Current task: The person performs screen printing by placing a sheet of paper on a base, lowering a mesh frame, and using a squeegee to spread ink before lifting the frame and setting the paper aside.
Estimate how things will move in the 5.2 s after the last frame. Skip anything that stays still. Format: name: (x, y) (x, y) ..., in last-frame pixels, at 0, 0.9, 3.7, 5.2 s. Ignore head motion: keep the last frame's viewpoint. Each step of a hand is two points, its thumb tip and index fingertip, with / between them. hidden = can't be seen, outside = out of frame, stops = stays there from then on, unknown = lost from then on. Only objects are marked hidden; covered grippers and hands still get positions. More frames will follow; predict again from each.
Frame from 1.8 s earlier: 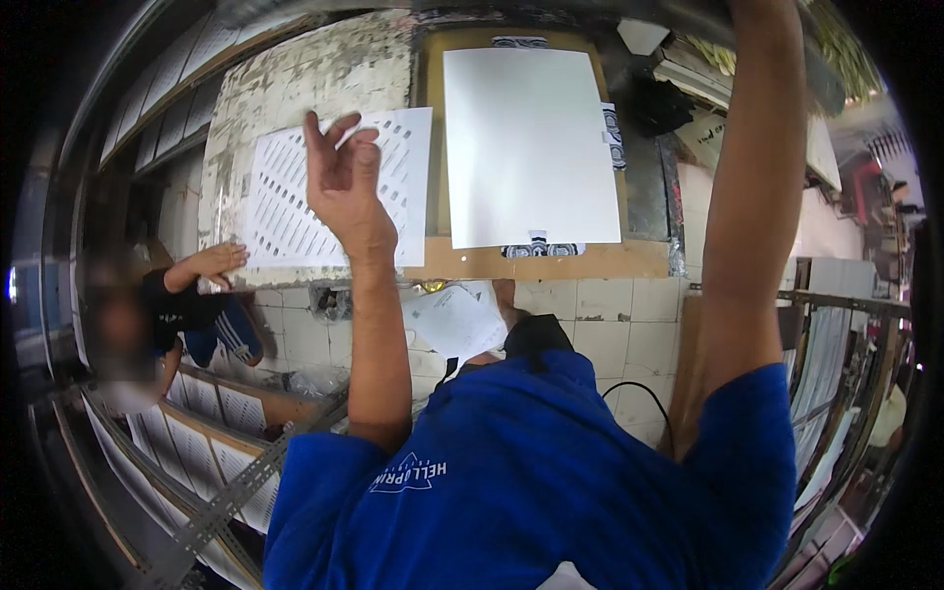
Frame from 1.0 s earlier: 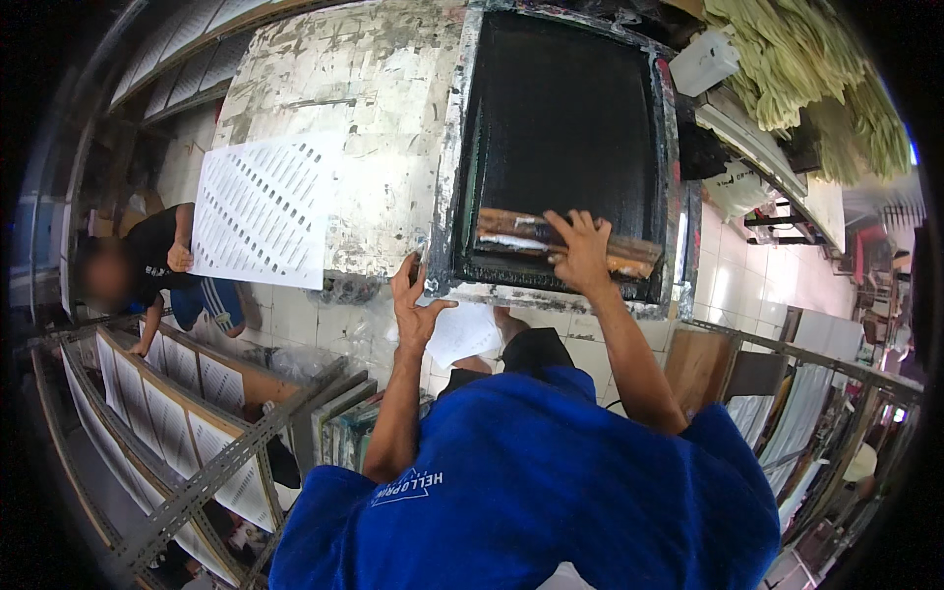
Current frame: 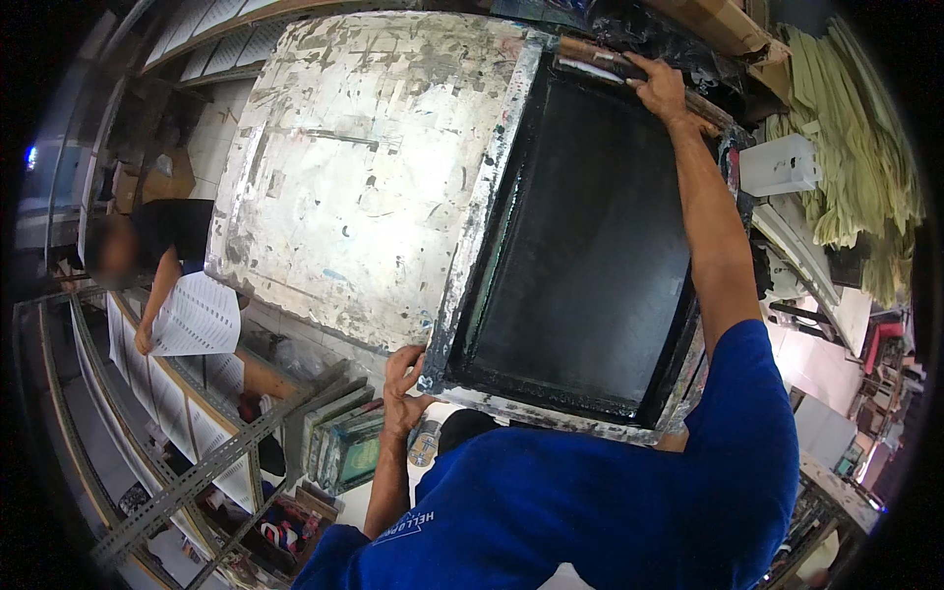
screen printing frame with black mesh: (586, 236) (603, 299) hidden (589, 242)
wooden squeegee: (643, 88) (600, 401) hidden (627, 190)
white paper sheet: hidden hidden (376, 225) (267, 252)
left hand: (446, 395)/(433, 357) (441, 396)/(412, 352) (264, 250)/(246, 257) (462, 389)/(430, 347)
right hand: (631, 81)/(624, 52) (577, 409)/(581, 371) unknown

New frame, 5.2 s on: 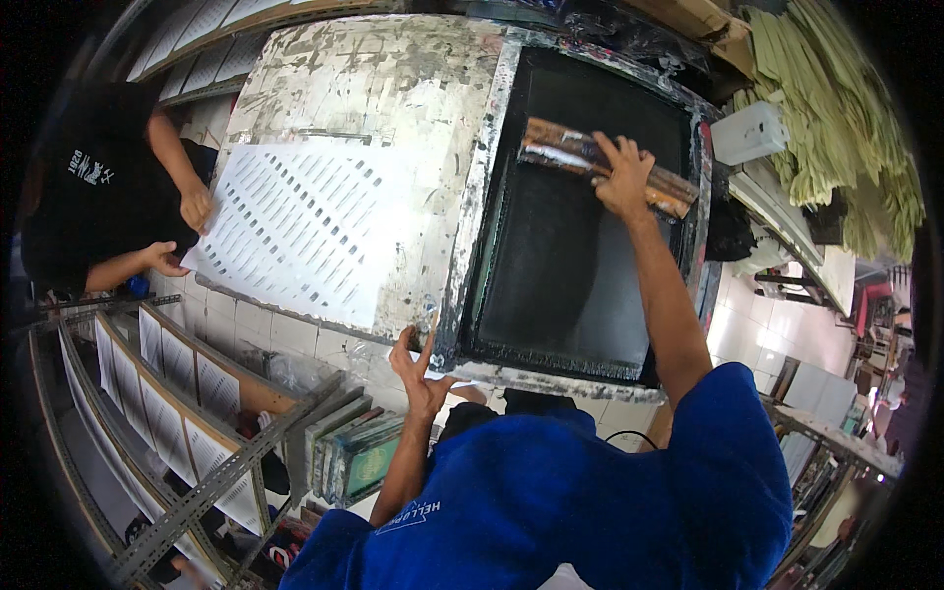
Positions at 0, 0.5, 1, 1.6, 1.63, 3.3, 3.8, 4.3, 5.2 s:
screen printing frame with black mesh: (578, 218) (575, 212) (589, 224) (627, 288) (636, 293) hidden hidden hidden (593, 245)
wooden squeegee: (609, 167) (617, 71) (619, 146) (621, 393) (629, 394) hidden hidden hidden (590, 356)
white paper sheet: hidden hidden hidden hidden hidden (555, 233) (433, 199) (356, 187) (351, 207)
left hand: (468, 375)/(433, 334) (461, 381)/(430, 342) (462, 386)/(427, 340) (464, 367)/(417, 320) (465, 365)/(416, 316) (490, 122)/(473, 92) (313, 210)/(288, 199) (262, 254)/(245, 256) (471, 374)/(435, 319)
right hand: (601, 180)/(596, 134) (605, 73)/(598, 40) (608, 142)/(597, 115) (592, 403)/(605, 364) (593, 405)/(614, 366) unknown

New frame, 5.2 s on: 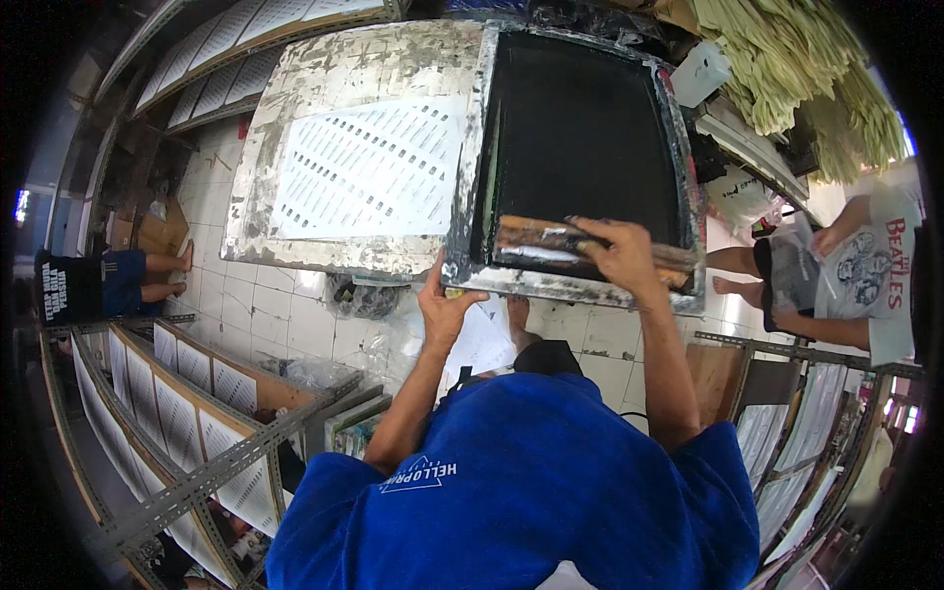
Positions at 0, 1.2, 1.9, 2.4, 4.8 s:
screen printing frame with black mesh: (575, 155) (560, 161) (574, 163) (606, 148) hidden
wooden squeegee: (594, 251) (579, 50) (596, 136) (624, 244) hidden
left hand: (488, 296)/(450, 250) (481, 315)/(450, 274) (477, 313)/(447, 268) (479, 259)/(437, 220) (329, 208)/(289, 209)
right hand: (582, 251)/(577, 219) (569, 53)/(560, 29) (582, 137)/(570, 113) (598, 274)/(604, 220) unknown

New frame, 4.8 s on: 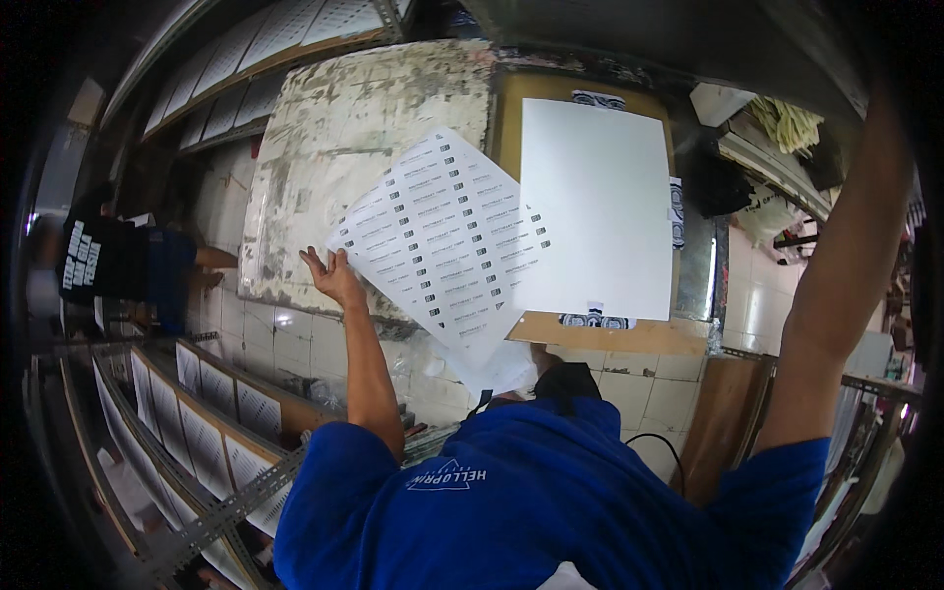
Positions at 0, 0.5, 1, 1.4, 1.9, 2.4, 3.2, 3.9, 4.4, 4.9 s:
screen printing frame with black mesh: hidden hidden hidden (655, 26) (598, 211) (591, 194) (576, 196) (586, 201) (588, 216) (640, 65)
wooden squeegee: hidden hidden hidden hidden (647, 292) (601, 283) (594, 76) (615, 153) (633, 317) (710, 26)
white paper sheet: (443, 240) (417, 248) (381, 226) (375, 212) (364, 218) stops
left hand: (343, 249)/(303, 250) (326, 264)/(285, 258) (293, 249)/(271, 254) (290, 250)/(265, 255) (507, 326)/(441, 261) (500, 347)/(470, 305) (498, 364)/(470, 321) (499, 360)/(468, 312) (502, 334)/(457, 285) (500, 152)/(493, 135)

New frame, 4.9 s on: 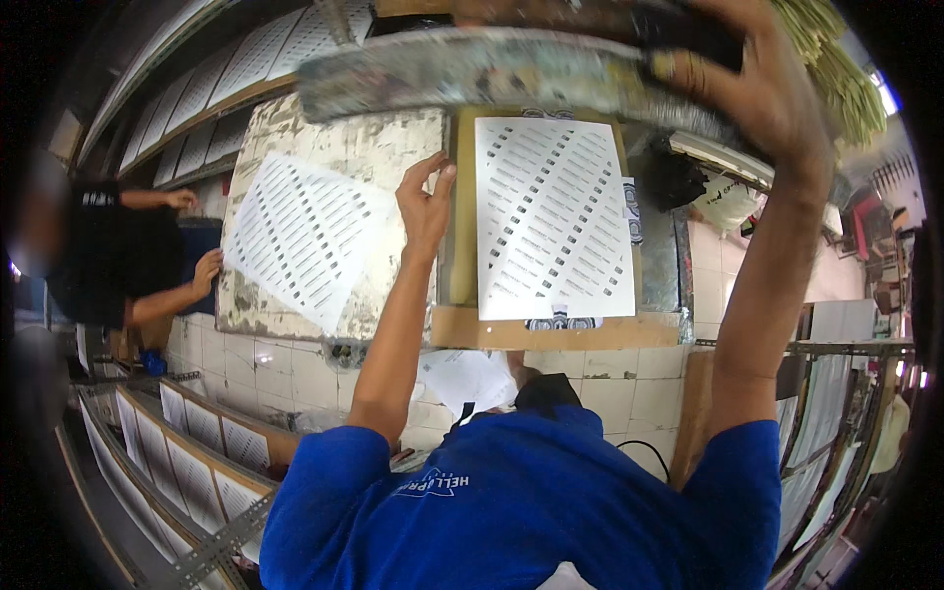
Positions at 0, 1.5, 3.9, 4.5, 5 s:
screen printing frame with black mesh: (546, 66) (545, 13) hidden hidden (545, 136)
white paper sheet: (552, 218) (548, 224) (367, 245) (332, 257) (323, 260)
left hand: (450, 171)/(442, 156) (473, 141)/(451, 117) (489, 264)/(463, 227) (434, 258)/(402, 230) (437, 245)/(382, 197)
right hand: (648, 80)/outside (712, 207)/(729, 165) unknown

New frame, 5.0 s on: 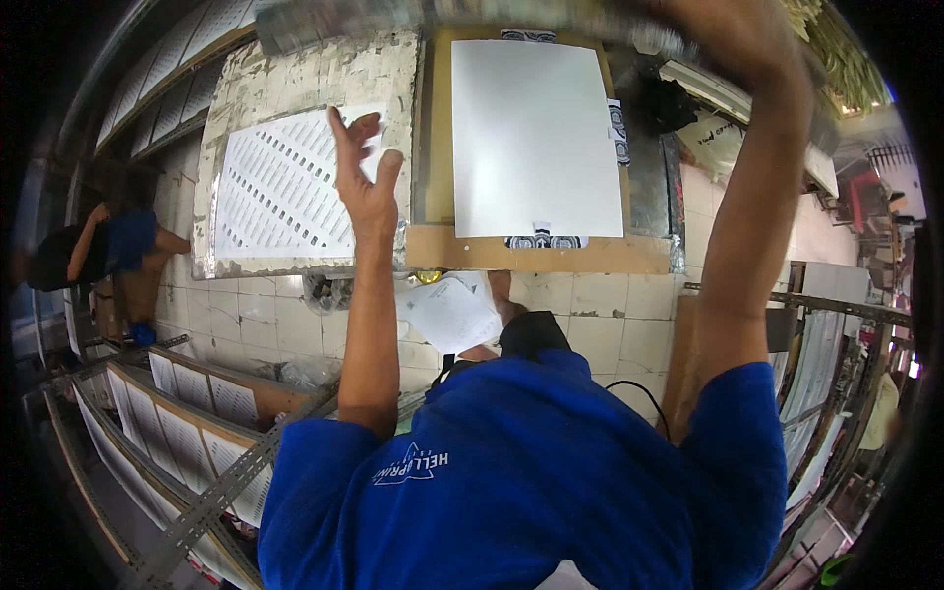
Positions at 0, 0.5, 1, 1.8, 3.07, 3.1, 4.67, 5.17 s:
screen printing frame with black mesh: (516, 12) (535, 130) (530, 123) (519, 128) (516, 10) outside hidden hidden
wooden squeegee: hidden (549, 230) (541, 127) (526, 11) outside outside hidden hidden
white paper sheet: (534, 140) (534, 140) (534, 140) (534, 140) (534, 140) (534, 140) (467, 135) (357, 171)
left hand: (407, 147)/(351, 103) (454, 281)/(410, 238) (458, 293)/(415, 247) (459, 306)/(417, 258) (395, 86)/(395, 79) (408, 82)/(407, 75) (349, 116)/(304, 117) (264, 221)/(233, 239)
right hand: (617, 0)/outside (533, 231)/(522, 198) (536, 142)/(520, 99) (519, 13)/outside (628, 8)/outside outside unknown

